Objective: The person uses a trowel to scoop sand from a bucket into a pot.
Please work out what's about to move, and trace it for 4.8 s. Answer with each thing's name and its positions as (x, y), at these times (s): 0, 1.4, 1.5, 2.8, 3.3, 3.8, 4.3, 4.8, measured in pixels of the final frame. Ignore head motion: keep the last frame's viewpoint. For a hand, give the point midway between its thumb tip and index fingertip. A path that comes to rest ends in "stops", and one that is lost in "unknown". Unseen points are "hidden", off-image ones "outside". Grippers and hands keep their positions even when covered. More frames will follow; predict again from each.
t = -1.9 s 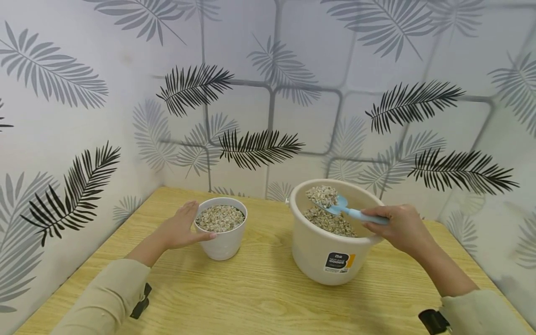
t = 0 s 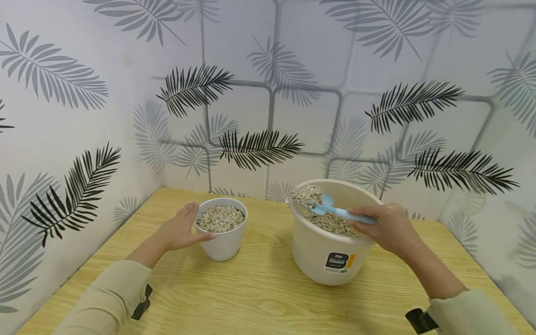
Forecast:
light blue plastic trowel: (327, 205) (304, 205) (302, 205) (280, 208) (267, 208) (253, 212) (244, 217) (244, 216)
right hand: (344, 216) (322, 214) (321, 214) (298, 216) (287, 215) (272, 216) (263, 221) (259, 218)

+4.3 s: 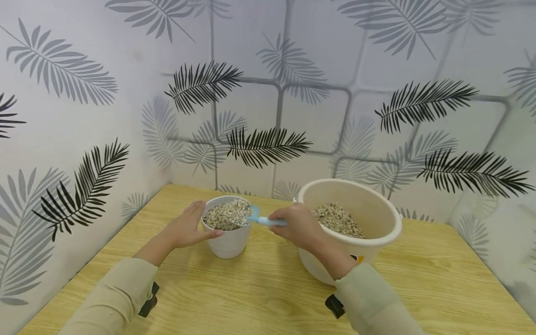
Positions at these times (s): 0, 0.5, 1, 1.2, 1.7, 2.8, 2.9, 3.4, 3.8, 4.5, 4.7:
light blue plastic trowel: (252, 216) (251, 214) (250, 214) (249, 213) (247, 210) (243, 199) (243, 197) (243, 196) stops
right hand: (271, 220) (266, 217) (265, 214) (266, 213) (264, 205) (261, 188) (262, 187) (265, 187) stops

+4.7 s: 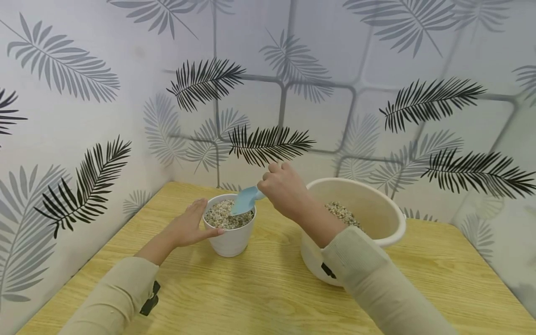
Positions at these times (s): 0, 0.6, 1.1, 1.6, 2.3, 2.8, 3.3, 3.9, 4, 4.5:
light blue plastic trowel: (249, 197) (252, 197) (249, 194) (242, 203) (250, 212) (246, 207) (239, 215) (241, 206) (239, 207) (249, 211)
right hand: (270, 188) (273, 187) (274, 188) (263, 201) (269, 213) (263, 210) (260, 218) (260, 210) (258, 211) (266, 216)

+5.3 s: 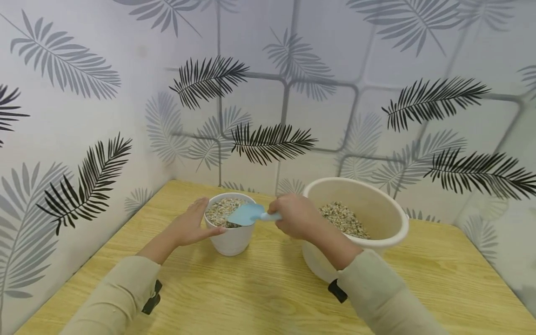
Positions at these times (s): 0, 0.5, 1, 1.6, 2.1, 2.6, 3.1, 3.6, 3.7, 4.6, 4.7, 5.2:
light blue plastic trowel: (254, 215) (260, 205) (270, 192) (296, 190) (326, 196) (352, 208) (364, 213) (369, 221) (369, 223) (359, 207) stops
left hand: (221, 209) (221, 207) (222, 204) (234, 200) (251, 200) (276, 200) (299, 200) unknown
right hand: (275, 215) (282, 206) (294, 197) (316, 199) (344, 207) (369, 218) (377, 219) (378, 221) (376, 221) (368, 211) (369, 211) (372, 218)

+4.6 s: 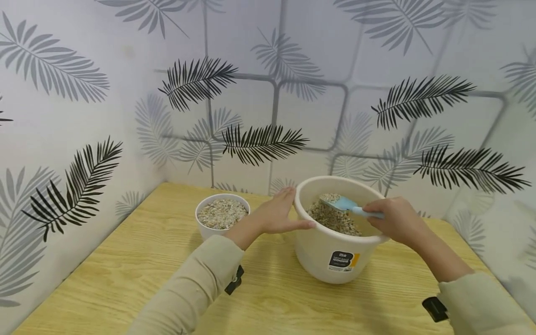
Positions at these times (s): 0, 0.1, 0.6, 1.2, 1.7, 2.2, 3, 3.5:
light blue plastic trowel: (349, 207) (349, 205) (349, 207) (348, 207) (345, 207) (342, 206) (326, 203) (302, 203)
left hand: (303, 201) (303, 201) (296, 202) (263, 207) (242, 210) (228, 209) (216, 209) (215, 209)
right hand: (358, 211) (359, 211) (362, 217) (363, 219) (359, 220) (359, 220) (344, 215) (316, 213)

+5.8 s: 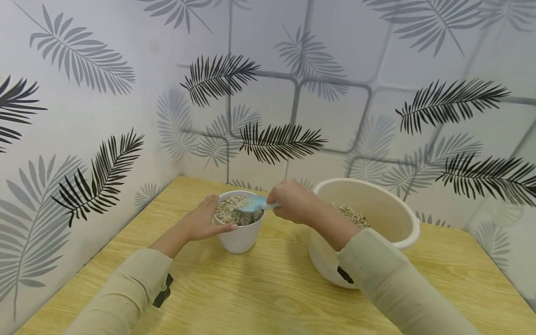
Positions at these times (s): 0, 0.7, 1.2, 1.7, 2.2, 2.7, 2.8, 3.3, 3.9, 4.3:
light blue plastic trowel: (259, 204) (257, 205) (258, 208) (264, 211) (265, 212) (261, 211) (260, 209) (255, 204) (262, 210) (266, 213)
right hand: (276, 207) (275, 208) (279, 211) (284, 213) (282, 213) (282, 214) (281, 216) (274, 213) (282, 216) (289, 218)

